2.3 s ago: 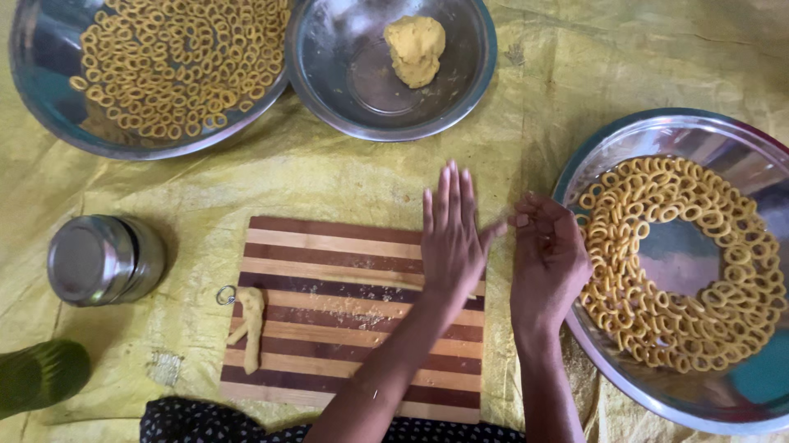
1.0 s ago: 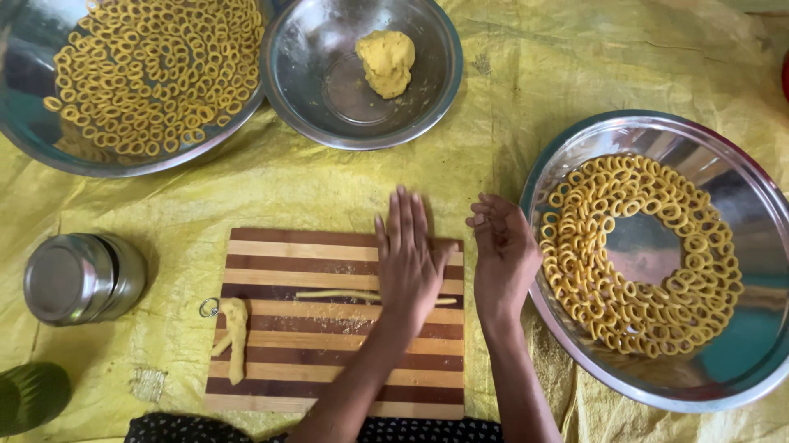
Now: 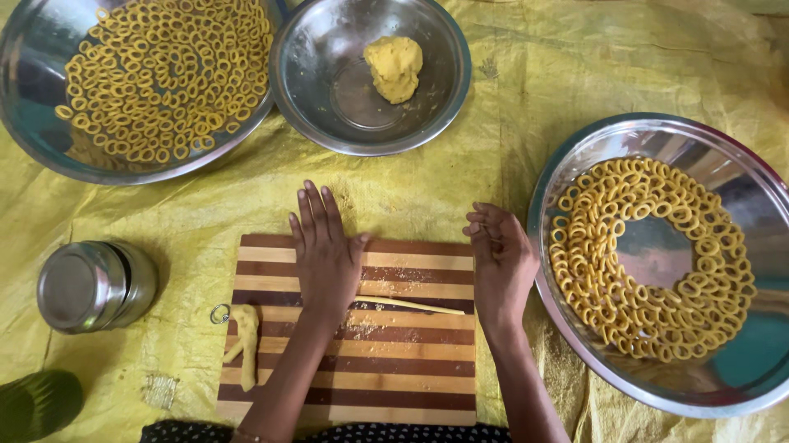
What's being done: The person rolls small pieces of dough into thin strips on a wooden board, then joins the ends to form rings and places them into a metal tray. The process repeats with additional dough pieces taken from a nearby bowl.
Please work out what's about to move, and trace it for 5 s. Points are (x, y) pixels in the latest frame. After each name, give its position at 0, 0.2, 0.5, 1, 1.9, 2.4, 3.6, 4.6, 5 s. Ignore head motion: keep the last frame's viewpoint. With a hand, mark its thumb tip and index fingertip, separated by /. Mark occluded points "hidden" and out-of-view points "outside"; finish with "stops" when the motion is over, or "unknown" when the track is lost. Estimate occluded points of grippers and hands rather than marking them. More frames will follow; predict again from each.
thin yellow dough strip: (382, 302) (383, 336) (383, 348) (379, 292) (375, 291) (377, 358) (374, 359) (373, 367) (368, 305)
left hand: (367, 230)/(324, 189) (369, 300)/(328, 255) (413, 361)/(374, 308) (421, 220)/(374, 178) (429, 219)/(384, 178) (445, 378)/(405, 319) (492, 372)/(464, 315) (436, 364)/(396, 316) (418, 229)/(378, 185)
right hand: (477, 226)/(478, 208) (476, 227)/(477, 209) (472, 230)/(473, 210) (476, 223)/(480, 203) (473, 224)/(486, 199) (478, 228)/(486, 200) (500, 229)/(508, 200) (503, 229)/(516, 198) (494, 222)/(508, 195)

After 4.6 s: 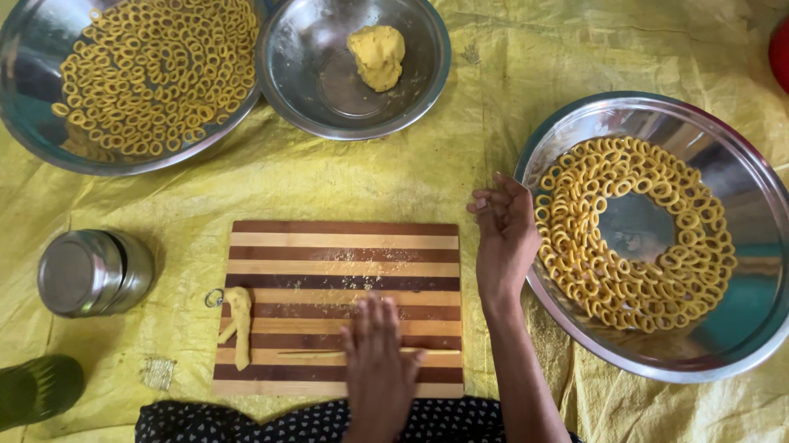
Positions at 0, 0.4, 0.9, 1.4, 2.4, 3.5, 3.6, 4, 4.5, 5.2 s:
thin yellow dough strip: (369, 353) (362, 292) (378, 345) (372, 297) (369, 311) (394, 284) (392, 291) (388, 280) (396, 295) (396, 297)
left hand: (428, 345)/(388, 300) (406, 216)/(367, 175) (389, 348)/(355, 305) (331, 219)/(295, 189) (164, 318)/(205, 266) (345, 292)/(356, 292) (342, 299)/(354, 299) (336, 296)/(341, 293) (338, 279)/(341, 269) (340, 277)/(346, 276)
right hand: (486, 210)/(496, 179) (477, 203)/(489, 176) (475, 213)/(483, 181) (464, 209)/(475, 184) (441, 245)/(437, 233) (371, 287)/(366, 276) (372, 282)/(370, 273) (369, 282)/(370, 264) (359, 289)/(356, 279) (363, 283)/(358, 277)

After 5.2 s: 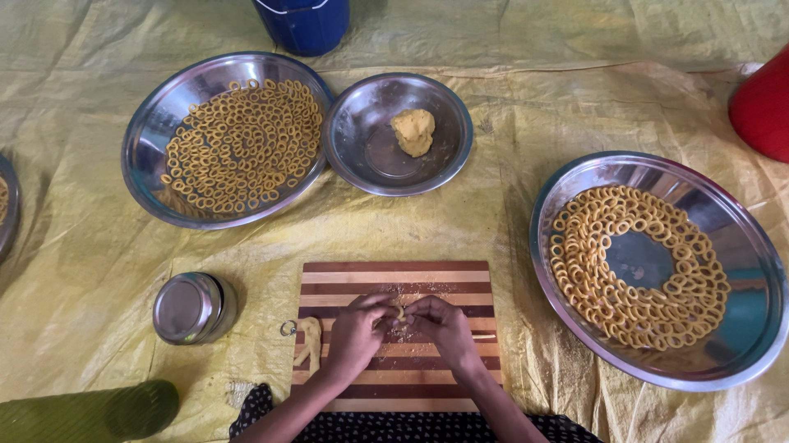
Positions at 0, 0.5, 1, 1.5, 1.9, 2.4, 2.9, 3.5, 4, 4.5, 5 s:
thin yellow dough strip: (444, 332) (453, 335) (452, 337) (454, 337) (455, 346) stops
small yellow dough ring: (399, 311) (356, 303) (364, 315) (363, 314) (377, 329) (415, 323) (714, 279) (678, 268) (681, 271) (671, 268) (663, 271)
left hand: (394, 317)/(399, 315) (349, 308)/(356, 307) (363, 320)/(362, 322) (362, 318)/(369, 315) (368, 326)/(378, 325) (373, 321)/(382, 314) (319, 318)/(329, 318) (327, 317)/(338, 321) (328, 310)/(337, 313) (322, 310)/(333, 313) (322, 313)/(331, 317)
right hand: (414, 321)/(409, 316) (405, 345)/(398, 339) (401, 349)/(390, 340) (401, 349)/(390, 340) (391, 350)/(390, 319) (427, 329)/(427, 315) (719, 279)/(728, 266) (688, 276)/(685, 263) (704, 279)/(698, 267) (696, 284)/(686, 264) (704, 288)/(687, 268)

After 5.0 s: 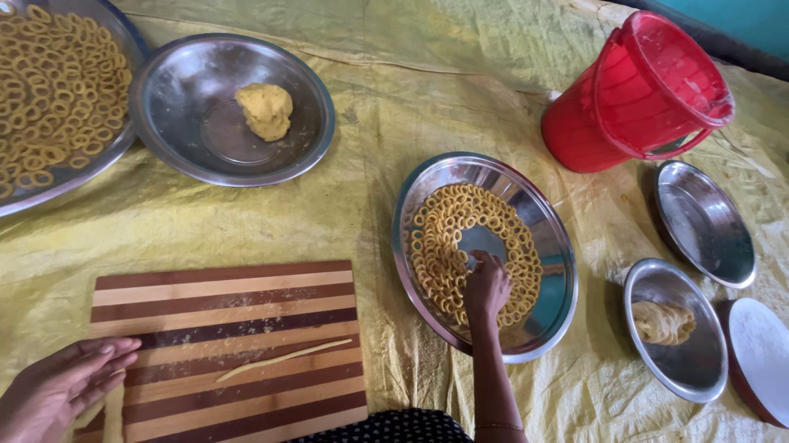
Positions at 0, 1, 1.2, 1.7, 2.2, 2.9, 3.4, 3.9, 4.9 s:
thin yellow dough strip: (284, 358) (252, 343) (252, 334) (246, 324) (238, 322) (245, 310) (248, 308) (267, 337) (268, 337)
small yellow dough ring: hidden hidden hidden hidden hidden (219, 318) (227, 324) (177, 326) (139, 346)
left hand: (103, 347)/(119, 349) (203, 356)/(208, 349) (225, 351)/(227, 345) (229, 354)/(224, 347) (216, 333)/(219, 330) (222, 331)/(217, 320) (200, 330)/(218, 324) (177, 333)/(181, 329) (134, 335)/(146, 353)
right hand: (484, 268)/(474, 253) (258, 339)/(258, 332) (251, 339)/(251, 330) (254, 328)/(244, 318) (247, 327)/(243, 317) (240, 328)/(235, 308) (240, 329)/(236, 308) (254, 334)/(226, 333) (226, 365)/(215, 368)

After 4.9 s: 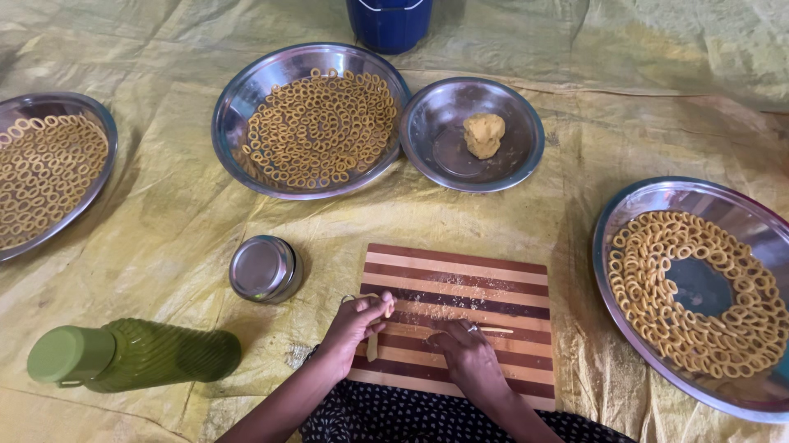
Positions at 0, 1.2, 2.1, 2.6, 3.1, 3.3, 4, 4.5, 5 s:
thin yellow dough strip: (483, 329) (481, 328) (481, 328) (481, 328) (481, 328) (464, 328) (451, 322) (448, 315) (448, 315)
small yellow dough ring: (388, 308) (419, 334) (697, 304) (698, 304) hidden hidden hidden hidden hidden
left hand: (388, 298)/(390, 314) (410, 332)/(414, 330) (384, 304)/(391, 313) (376, 303)/(384, 316) (376, 310)/(381, 314) (388, 317)/(391, 323) (432, 336)/(435, 332) (420, 327)/(425, 327) (421, 338)/(419, 338)
right hand: (443, 344)/(434, 343) (430, 337)/(427, 325) (705, 314)/(717, 307) (718, 316)/(715, 306) (509, 321)/(503, 314) (478, 334)/(468, 318) (461, 327)/(453, 319) (466, 318)/(457, 308) (461, 318)/(457, 310)

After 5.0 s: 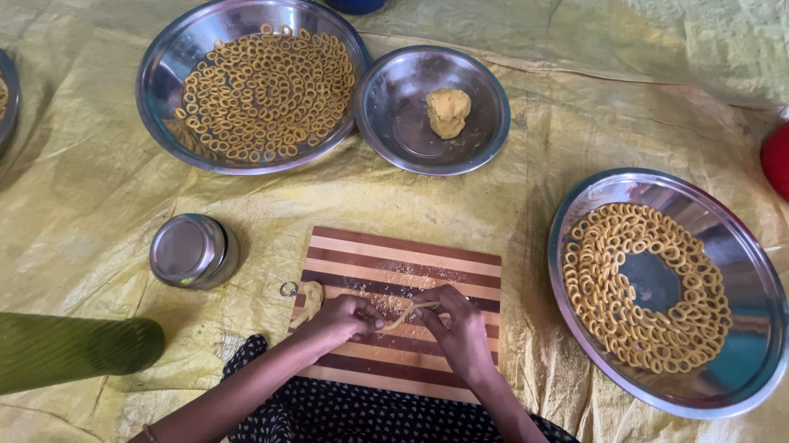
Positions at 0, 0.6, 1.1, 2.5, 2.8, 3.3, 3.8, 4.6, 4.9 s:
thin yellow dough strip: (408, 311) (406, 318) (393, 315) (423, 327) hidden hidden hidden (399, 337) (399, 337)
small yellow dough ring: hidden hidden hidden (371, 302) (352, 302) (353, 308) (359, 316) (668, 305) (682, 315)
left hand: (380, 329)/(378, 329) (392, 344)/(395, 341) (378, 314)/(384, 311) (367, 306)/(370, 302) (347, 303)/(352, 305) (343, 307)/(351, 310) (353, 304)/(360, 309) (321, 299)/(332, 300) (319, 291)/(332, 297)
right hand: (423, 311)/(419, 303) (419, 311)/(415, 303) (400, 327)/(403, 318) (415, 322)/(406, 318) (402, 331)/(394, 332) (400, 330)/(389, 329) (380, 315)/(374, 306) (682, 309)/(683, 293) (692, 323)/(697, 308)

